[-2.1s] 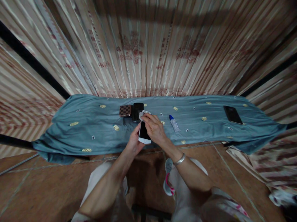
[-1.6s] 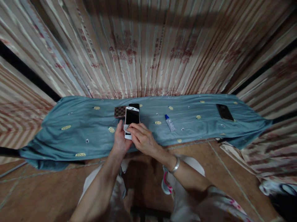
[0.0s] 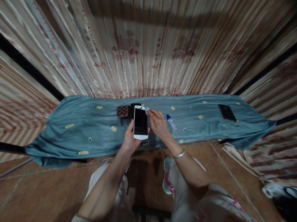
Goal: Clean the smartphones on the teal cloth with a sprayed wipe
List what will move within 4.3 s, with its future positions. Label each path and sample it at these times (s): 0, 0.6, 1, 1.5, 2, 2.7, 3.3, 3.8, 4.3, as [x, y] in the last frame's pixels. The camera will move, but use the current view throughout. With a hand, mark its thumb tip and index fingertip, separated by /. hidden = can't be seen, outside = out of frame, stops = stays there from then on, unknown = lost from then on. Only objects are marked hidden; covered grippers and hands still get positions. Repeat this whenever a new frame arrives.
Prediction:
white smartphone: [141, 122] [143, 126] [144, 128] [139, 127] [135, 123] [131, 121] [146, 126] [148, 128] [148, 125]
light gray wipe: [148, 111] [145, 111] [141, 112] [135, 122] [130, 133] [136, 129] [155, 114] [157, 117] [158, 119]
left hand: [133, 120]/[140, 118] [137, 124]/[143, 122] [138, 124]/[145, 124] [130, 121]/[141, 120] [121, 120]/[134, 119] [124, 119]/[131, 115] [140, 125]/[146, 122] [143, 125]/[147, 123] [154, 134]/[140, 117]
right hand: [152, 116]/[145, 111] [150, 116]/[143, 111] [147, 117]/[139, 113] [142, 127]/[133, 124] [135, 138]/[126, 136] [143, 133]/[134, 130] [157, 116]/[154, 112] [155, 117]/[156, 115] [155, 116]/[157, 116]

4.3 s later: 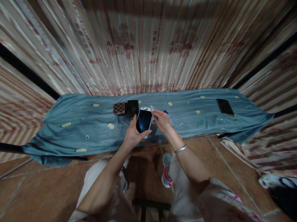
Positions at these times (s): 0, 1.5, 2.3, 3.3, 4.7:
white smartphone: [144, 121] [139, 125] [136, 122] [132, 120] [124, 117]
light gray wipe: [154, 115] [139, 112] [145, 114] [136, 117] [126, 129]
left hand: [150, 131]/[136, 114] [137, 121]/[143, 119] [132, 120]/[140, 117] [125, 116]/[135, 115] [118, 117]/[128, 112]
right hand: [151, 112]/[152, 112] [145, 118]/[137, 112] [147, 115]/[142, 112] [140, 122]/[132, 117] [133, 134]/[123, 130]

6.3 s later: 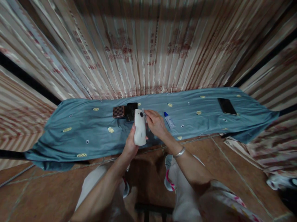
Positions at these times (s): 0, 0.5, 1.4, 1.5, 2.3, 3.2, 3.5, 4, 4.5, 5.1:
white smartphone: [140, 127] [137, 125] [137, 125] [138, 124] [133, 122] [144, 129] [140, 128] [131, 122] [127, 121] [134, 122]
light gray wipe: [144, 115] [143, 115] [146, 116] [146, 116] [136, 120] [144, 113] [137, 116] [127, 128] [128, 132] [134, 123]
left hand: [135, 125]/[142, 122] [132, 123]/[140, 119] [132, 123]/[141, 122] [133, 123]/[141, 122] [127, 122]/[137, 118] [140, 125]/[148, 129] [136, 124]/[143, 122] [121, 121]/[134, 122] [121, 119]/[132, 121] [129, 120]/[137, 120]
right hand: [148, 116]/[142, 111] [144, 115]/[141, 111] [145, 113]/[144, 109] [145, 113]/[144, 109] [140, 125]/[134, 121] [148, 116]/[142, 111] [143, 121]/[135, 117] [133, 133]/[125, 130] [135, 136]/[127, 134] [140, 128]/[132, 124]

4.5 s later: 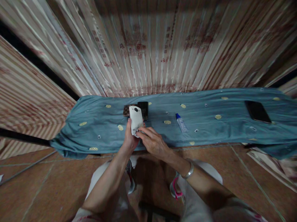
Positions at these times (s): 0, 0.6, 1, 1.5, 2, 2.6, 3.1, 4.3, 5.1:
white smartphone: [136, 121] [143, 123] [145, 124] [147, 126] [139, 122] [136, 119] [140, 118] [150, 127] [145, 121]
light gray wipe: [137, 133] [143, 124] [148, 114] [154, 116] [144, 119] [143, 127] [139, 130] [151, 113] [150, 119]
left hand: [130, 119]/[141, 121] [138, 120]/[146, 121] unknown
right hand: [143, 138]/[135, 134] [149, 130]/[141, 124] [152, 121]/[146, 115] [156, 116]/[151, 111] [148, 122]/[142, 119] [148, 132]/[140, 128] [145, 135]/[138, 130] [155, 118]/[148, 112] [153, 120]/[147, 116]

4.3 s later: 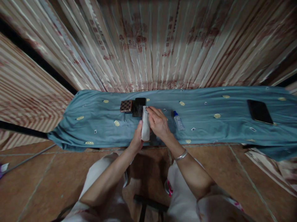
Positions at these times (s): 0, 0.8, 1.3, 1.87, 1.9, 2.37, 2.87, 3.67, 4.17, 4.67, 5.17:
white smartphone: [146, 124] [140, 118] [133, 116] [137, 116] [138, 116] [144, 120] [149, 127] [146, 121] [141, 117] [136, 115] [137, 114]
light gray wipe: [146, 110] [146, 115] [137, 121] [133, 129] [133, 129] [140, 121] [149, 112] [154, 115] [147, 117] [142, 122] [137, 127]
left hand: [142, 121]/[149, 120] [132, 116]/[143, 115] [125, 113]/[137, 113] [131, 114]/[141, 117] [132, 115]/[141, 117] [141, 118]/[146, 120] [148, 122]/[154, 124] [140, 118]/[150, 121] [135, 116]/[144, 114] [128, 112]/[138, 112] [130, 113]/[141, 113]
right hand: [150, 115]/[144, 108] [148, 117]/[143, 112] [142, 128]/[135, 123] [140, 136]/[132, 130] [141, 135]/[132, 129] [147, 127]/[139, 120] [154, 118]/[148, 111] [155, 116]/[151, 109] [150, 121]/[144, 115] [146, 128]/[139, 122] [143, 133]/[136, 127]

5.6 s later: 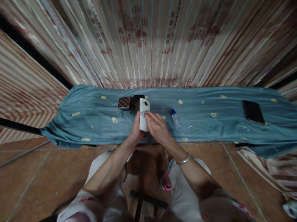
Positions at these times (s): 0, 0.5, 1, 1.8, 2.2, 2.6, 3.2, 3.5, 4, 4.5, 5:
white smartphone: [144, 115] [153, 113] [153, 110] [163, 119] [162, 122] [160, 121] [154, 117] [155, 119] [154, 120] [152, 118] [142, 111]
light gray wipe: [145, 115] [160, 115] [163, 117] [168, 107] [169, 109] [166, 116] [164, 120] [163, 121] [163, 122] [162, 124] [160, 127]
left hand: [139, 112]/[147, 112] [148, 111]/[156, 113] [151, 106]/[156, 111] [163, 117]/[165, 120] [163, 121]/[163, 120] [158, 118]/[161, 120] [151, 114]/[156, 114] [151, 116]/[156, 116] [150, 116]/[155, 115] [150, 116]/[153, 110] [140, 110]/[142, 104]
right hand: [149, 121]/[142, 114] [161, 112]/[158, 106] [164, 115]/[161, 109] [171, 111]/[166, 104] [174, 110]/[168, 105] [165, 112]/[161, 109] [161, 116]/[158, 115] [161, 117]/[158, 116] [160, 118]/[157, 116] [159, 119]/[156, 118] [156, 122]/[153, 120]

